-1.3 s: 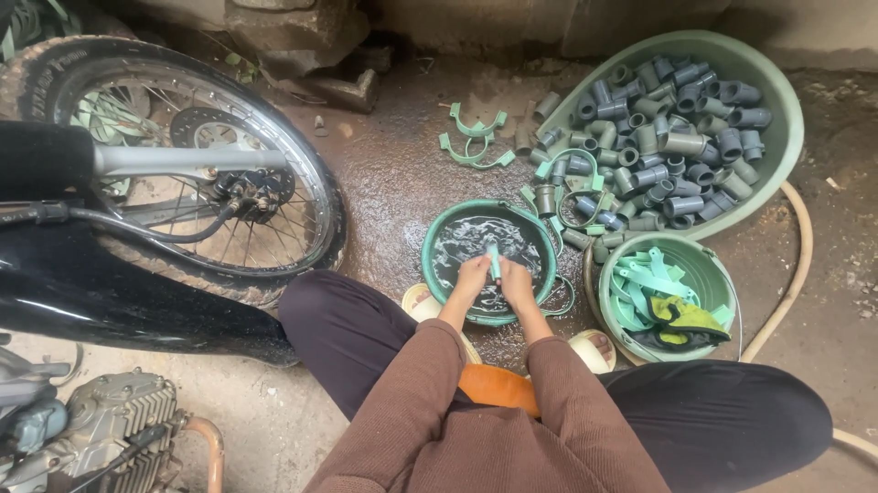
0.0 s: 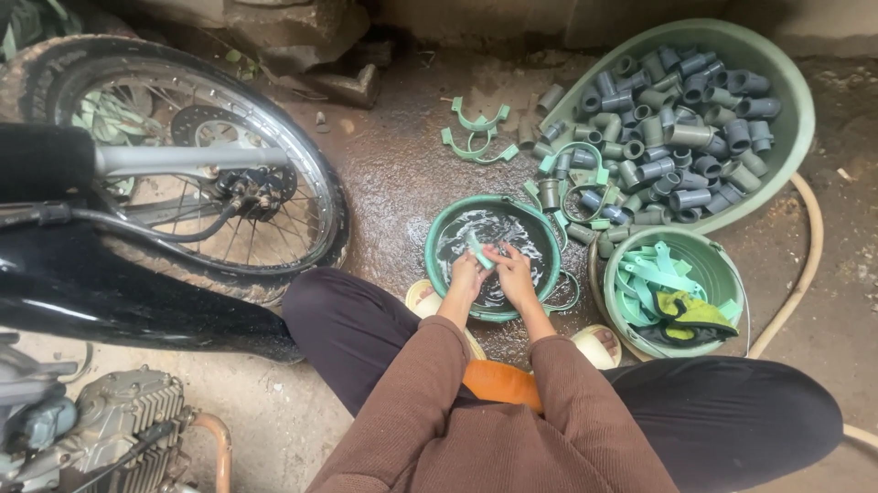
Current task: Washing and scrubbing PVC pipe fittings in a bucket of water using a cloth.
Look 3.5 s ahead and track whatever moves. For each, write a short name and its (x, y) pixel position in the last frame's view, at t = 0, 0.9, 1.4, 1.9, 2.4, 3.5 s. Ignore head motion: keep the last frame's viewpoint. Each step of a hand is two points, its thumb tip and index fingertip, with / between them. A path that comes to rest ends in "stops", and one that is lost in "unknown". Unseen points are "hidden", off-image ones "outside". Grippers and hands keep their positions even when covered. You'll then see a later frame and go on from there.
mint green curved plastic pipe clamp: (480, 253) (497, 252) (497, 249) (500, 235) (482, 260) (507, 233)
left hand: (473, 247)/(482, 240) (496, 248)/(502, 253) (493, 251)/(502, 269) (510, 269)/(509, 246) (470, 234)/(481, 236) (510, 264)/(505, 257)
right hand: (500, 268)/(483, 252) (504, 251)/(505, 261) (502, 252)/(501, 261) (508, 254)/(509, 246) (486, 275)/(492, 268) (509, 266)/(506, 262)

